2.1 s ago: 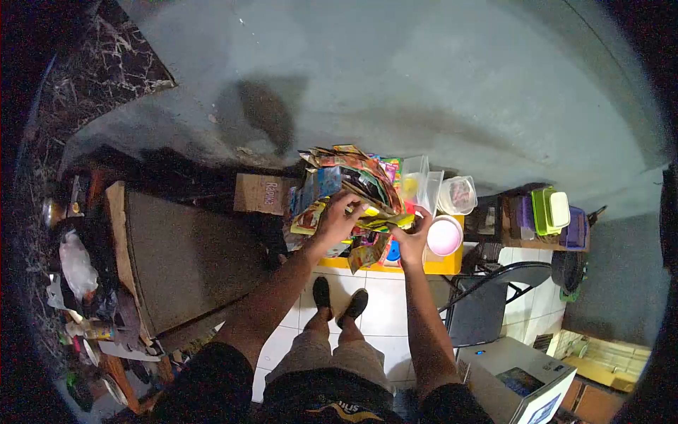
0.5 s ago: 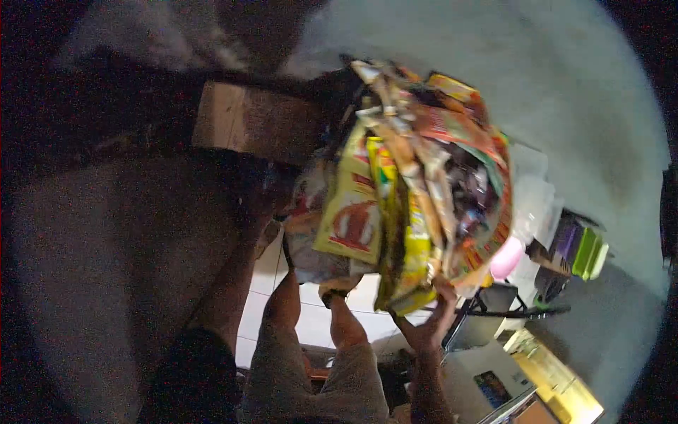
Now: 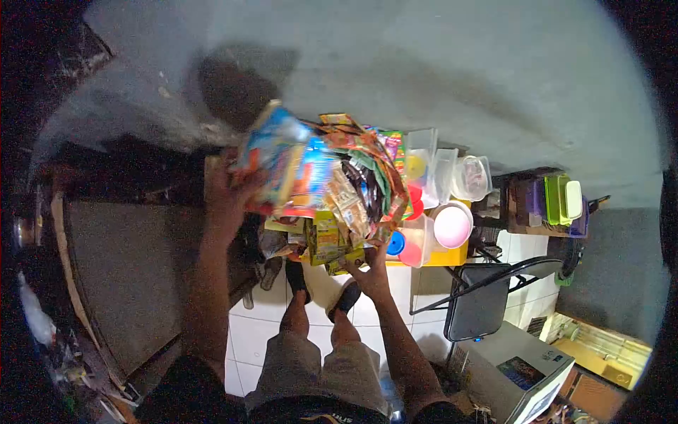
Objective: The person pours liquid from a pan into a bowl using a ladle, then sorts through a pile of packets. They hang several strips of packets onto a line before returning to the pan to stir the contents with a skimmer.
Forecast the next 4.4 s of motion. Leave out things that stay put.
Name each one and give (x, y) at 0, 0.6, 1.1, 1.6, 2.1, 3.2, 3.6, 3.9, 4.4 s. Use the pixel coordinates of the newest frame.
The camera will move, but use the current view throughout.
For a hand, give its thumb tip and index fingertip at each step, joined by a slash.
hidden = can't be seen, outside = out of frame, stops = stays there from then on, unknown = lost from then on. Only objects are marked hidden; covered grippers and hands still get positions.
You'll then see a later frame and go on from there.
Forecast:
yellow Dancow sachet strip: (331, 242) (331, 246) (356, 239) (361, 205) (501, 210) (442, 311) (492, 362) outside outside
yellow Dancow sachet strip: (339, 252) (343, 265) (365, 260) (395, 196) (586, 150) (510, 342) (517, 352) outside outside
blue and orange sachet strip: (281, 164) (402, 151) stops
left hand: (262, 171)/(249, 155) (292, 235)/(277, 231) (333, 249)/(317, 231) (316, 178)/(316, 169) (341, 219)/(324, 205) (420, 147)/(375, 149) unknown
right hand: (341, 264)/(367, 240) (348, 274)/(358, 262) (378, 261)/(381, 238) (435, 200)/(436, 160) unknown

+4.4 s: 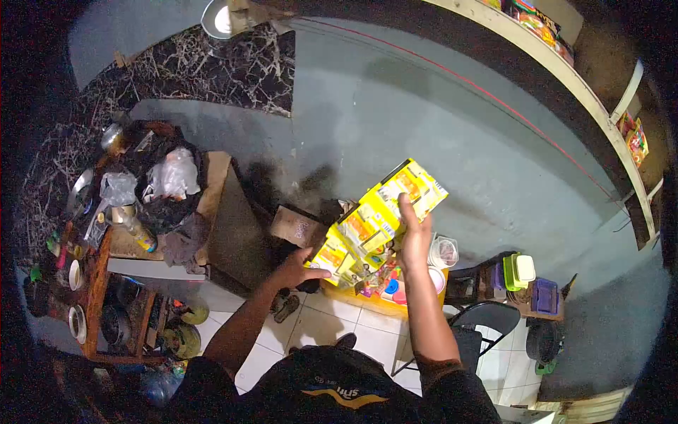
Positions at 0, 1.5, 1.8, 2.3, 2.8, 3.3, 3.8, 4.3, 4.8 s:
yellow Dancow sachet strip: (371, 225) (329, 111) (321, 80) (314, 73) (315, 70) (301, 71) (288, 83) (298, 83) (300, 78)
yellow Dancow sachet strip: (383, 217) (341, 162) (326, 121) (312, 103) (317, 99) (334, 80) (323, 105) (337, 98) (365, 93)
left hand: (326, 273)/(326, 252) (321, 34)/(319, 19) (317, 13)/(313, 6) (299, 52)/(290, 63) (316, 8)/(318, 21) (302, 37)/(304, 44) (303, 29)/(300, 21) (301, 41)/(298, 31) (313, 35)/(314, 34)
right hand: (406, 197)/(404, 189) (353, 130)/(351, 132) (344, 90)/(346, 93) (340, 63)/(344, 67) (336, 49)/(348, 51) (379, 30)/(374, 30) (317, 57)/(334, 52) (355, 55)/(363, 54) (379, 44)/(385, 42)

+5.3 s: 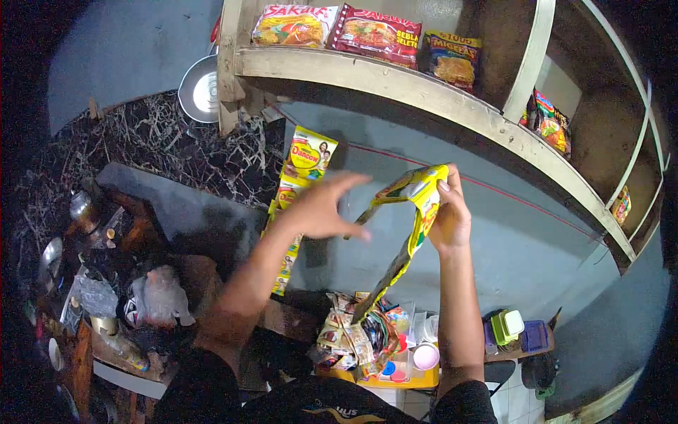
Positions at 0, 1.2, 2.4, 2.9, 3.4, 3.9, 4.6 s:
yellow Dancow sachet strip: (291, 196) (313, 210) (314, 205) (303, 207) (287, 193) (282, 200) (288, 208)
yellow Dancow sachet strip: (415, 228) (404, 226) (370, 211) (358, 210) (327, 212) (332, 188) (326, 214)
left hand: (364, 228)/(362, 180) (361, 134)/(360, 125) (334, 153)/(337, 140) (326, 145)/(328, 140) (301, 138)/(305, 129) (299, 147)/(307, 133) (319, 169)/(317, 142)
right hand: (443, 183)/(442, 173) (431, 152)/(426, 151) (394, 146)/(397, 140) (376, 162)/(375, 160) (349, 155)/(353, 149) (346, 159)/(346, 145) (355, 185)/(355, 161)

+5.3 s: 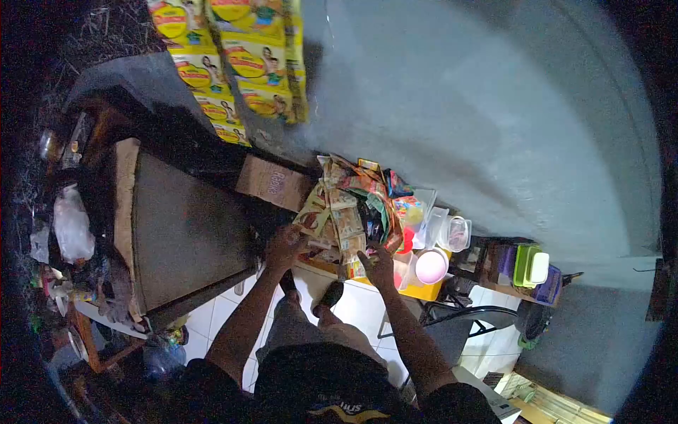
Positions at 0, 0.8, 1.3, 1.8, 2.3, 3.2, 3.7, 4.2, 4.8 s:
Creamy Latte sachet strip: (345, 225) (351, 225) (376, 291) (341, 310) (231, 353) (295, 319) (367, 281) (390, 259) (376, 275)
pale yellow Max Tea sachet strip: (314, 215) (314, 215) (314, 215) (314, 215) (314, 215) (321, 208) (325, 205) (325, 210) (275, 232)
left hand: (307, 240)/(299, 233) (323, 245)/(317, 236) (356, 256)/(358, 259) (267, 323)/(271, 305) (113, 377)/(129, 383) (261, 270)/(284, 259) (315, 207)/(303, 199) (324, 210)/(328, 205) (253, 229)/(267, 201)
right hand: (359, 253)/(370, 242) (366, 250)/(364, 238) (399, 290)/(392, 278) (417, 316)/(408, 300) (360, 347)/(356, 335) (301, 373)/(297, 335) (389, 282)/(373, 275) (409, 262)/(397, 253) (404, 288)/(392, 261)

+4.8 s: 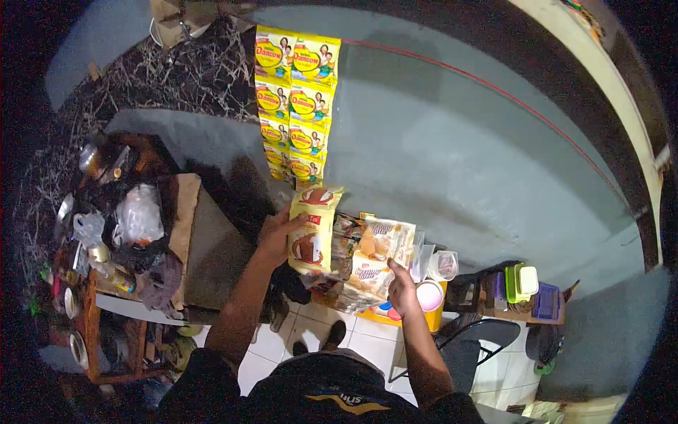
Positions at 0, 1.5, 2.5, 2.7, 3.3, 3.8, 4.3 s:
Creamy Latte sachet strip: (376, 263) (442, 132) (425, 127) (426, 126) (415, 140) (409, 123) (401, 140)
pale yellow Max Tea sachet strip: (312, 228) (371, 102) (361, 106) stops
left hand: (305, 216)/(311, 206) (377, 52)/(356, 34) (429, 55)/(422, 55) (431, 103)/(424, 83) (405, 76)/(391, 66) (349, 76)/(355, 48) (304, 72)/(299, 32)
right hand: (395, 264)/(386, 254) (474, 63)/(452, 62) (464, 87)/(468, 72) (466, 74)/(483, 68) (444, 81)/(447, 83) (435, 84)/(440, 79) (425, 89)/(428, 67)

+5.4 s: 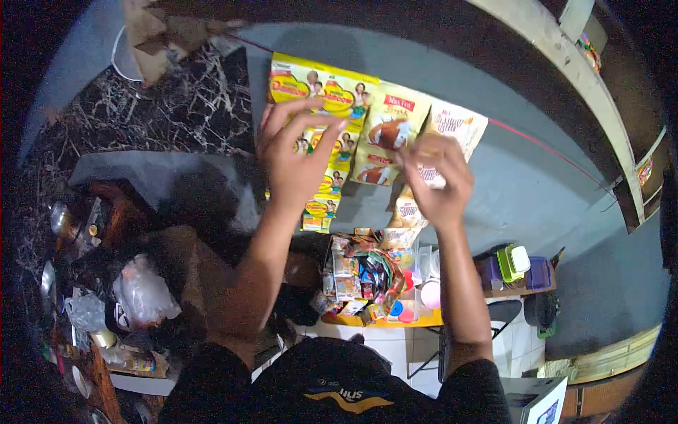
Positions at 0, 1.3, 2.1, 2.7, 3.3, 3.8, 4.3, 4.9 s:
brown and orange coffee sachet strip: (344, 271) (348, 275) (350, 279) (353, 278) (387, 274) (440, 236) (442, 279) (424, 350)
white and blue sachets: hidden hidden (282, 300) (300, 298) (306, 295) (315, 329) (338, 395) (395, 405)
left hand: (343, 133)/(333, 120) (349, 291)/(340, 288) (291, 324)/(284, 319) (292, 313)/(288, 311) (342, 299)/(333, 289) (383, 288)/(375, 283) (422, 344)/(376, 342) (417, 398)/(378, 389)
right hand: (402, 166)/(410, 158) (376, 297)/(377, 293) (358, 300)/(364, 286) (366, 296)/(369, 282) (410, 264)/(397, 261) (505, 249)/(485, 246) (512, 280)/(498, 254) (463, 392)/(432, 393)

